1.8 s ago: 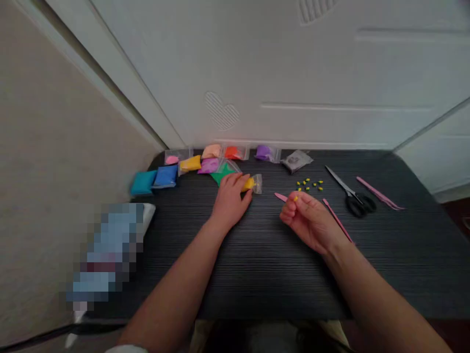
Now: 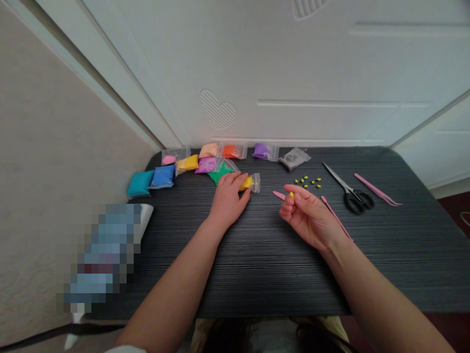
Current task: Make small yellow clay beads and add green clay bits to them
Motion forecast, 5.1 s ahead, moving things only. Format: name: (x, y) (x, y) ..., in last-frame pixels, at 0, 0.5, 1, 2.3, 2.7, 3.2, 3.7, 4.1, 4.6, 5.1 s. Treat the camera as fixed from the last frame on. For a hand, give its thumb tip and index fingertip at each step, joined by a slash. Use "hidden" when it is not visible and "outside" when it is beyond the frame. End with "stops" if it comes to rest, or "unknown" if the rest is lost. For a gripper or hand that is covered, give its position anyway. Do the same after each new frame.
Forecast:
right hand: (294, 196)/(289, 187) (295, 196)/(294, 195) (294, 200)/(291, 190) (298, 191)/(301, 198) (295, 190)/(287, 195) (287, 195)/(280, 192) (287, 193)/(283, 195) (289, 191)/(283, 191) (288, 197)/(290, 196) (289, 194)/(282, 194)

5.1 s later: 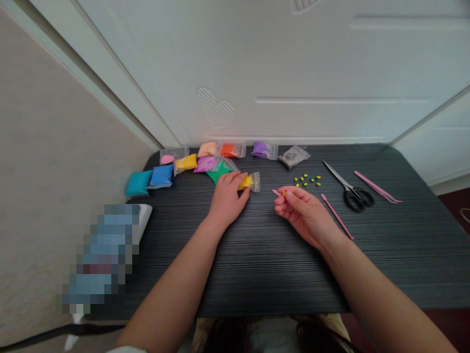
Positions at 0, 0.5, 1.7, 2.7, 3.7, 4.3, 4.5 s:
small yellow clay bead: (284, 193) (294, 197) (284, 196) (291, 195) (291, 194) (286, 195) (282, 197)
right hand: (288, 193)/(281, 192) (298, 184)/(291, 201) (286, 197)/(280, 190) (293, 189)/(288, 200) (294, 189)/(287, 201) (290, 194)/(285, 202) (281, 204)/(280, 195)

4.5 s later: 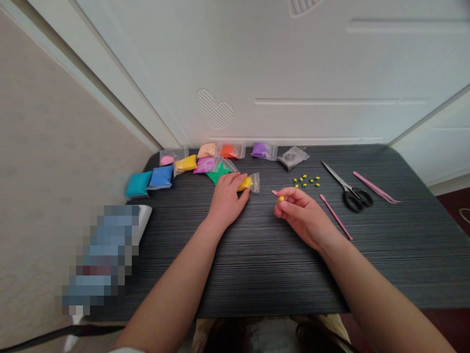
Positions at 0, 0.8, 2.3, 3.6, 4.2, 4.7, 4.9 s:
small yellow clay bead: (281, 198) (278, 203) (283, 195) (251, 184) (251, 183) (244, 180) (242, 179)
left hand: (248, 189)/(248, 176) (248, 189)/(248, 176) (261, 198)/(265, 180) (250, 183)/(256, 185) (251, 185)/(255, 182) (247, 186)/(245, 181) (242, 181)/(243, 174)
right hand: (281, 205)/(279, 196) (280, 207)/(275, 197) (286, 193)/(277, 200) (279, 195)/(270, 201) (279, 196)/(271, 203) (275, 201)/(267, 206) (275, 202)/(267, 206)

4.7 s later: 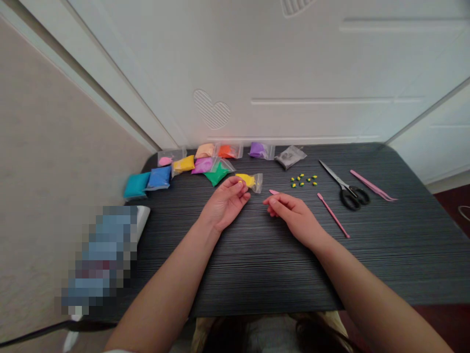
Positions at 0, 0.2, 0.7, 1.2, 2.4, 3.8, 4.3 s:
small yellow clay bead: (241, 179) (239, 178) (241, 181) (238, 179) hidden hidden (219, 153)
left hand: (244, 185)/(241, 181) (239, 181)/(240, 174) (243, 184)/(242, 175) (238, 179)/(242, 178) (242, 183)/(240, 179) (237, 179)/(239, 177) (215, 155)/(215, 152)

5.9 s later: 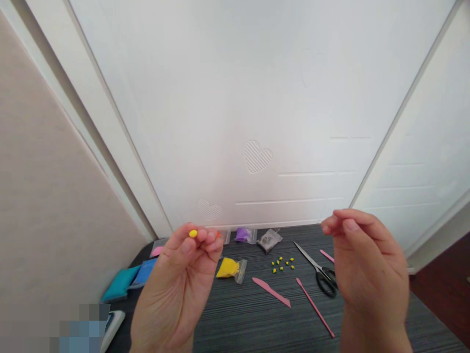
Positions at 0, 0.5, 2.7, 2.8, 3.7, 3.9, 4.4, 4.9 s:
small yellow clay bead: (193, 233) (213, 231) (202, 238) (219, 243) (245, 260) (247, 262) stops
left hand: (196, 239)/(193, 230) (210, 232)/(212, 234) (202, 239)/(203, 234) (218, 246)/(217, 238) (246, 269)/(245, 260) (249, 269)/(248, 261) (254, 278)/(250, 260) (249, 267)/(250, 259)
right hand: (346, 222)/(339, 213) (306, 220)/(299, 214) unknown

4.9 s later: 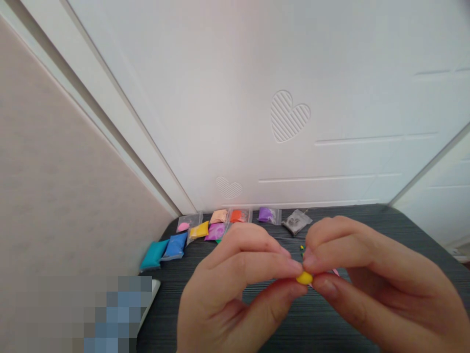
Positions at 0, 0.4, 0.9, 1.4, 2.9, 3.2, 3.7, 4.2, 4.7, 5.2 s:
small yellow clay bead: hidden hidden hidden hidden hidden hidden (285, 246) (290, 304) (285, 309) (285, 309)
left hand: (304, 282)/(311, 277) (288, 277)/(297, 274) (288, 270)/(299, 259) (285, 275)/(300, 266) (280, 271)/(291, 261) (278, 264)/(289, 251) (272, 244)/(277, 236) (281, 301)/(288, 299) (258, 287)/(262, 281) (239, 242)/(231, 228)
right hand: (312, 283)/(307, 280) (318, 280)/(314, 273) (307, 275)/(304, 267) (308, 277)/(306, 270) (312, 269)/(304, 256) (312, 273)/(305, 256) (337, 261)/(332, 253) (404, 211)/(406, 207) (403, 204)/(401, 202) (391, 204)/(378, 198)

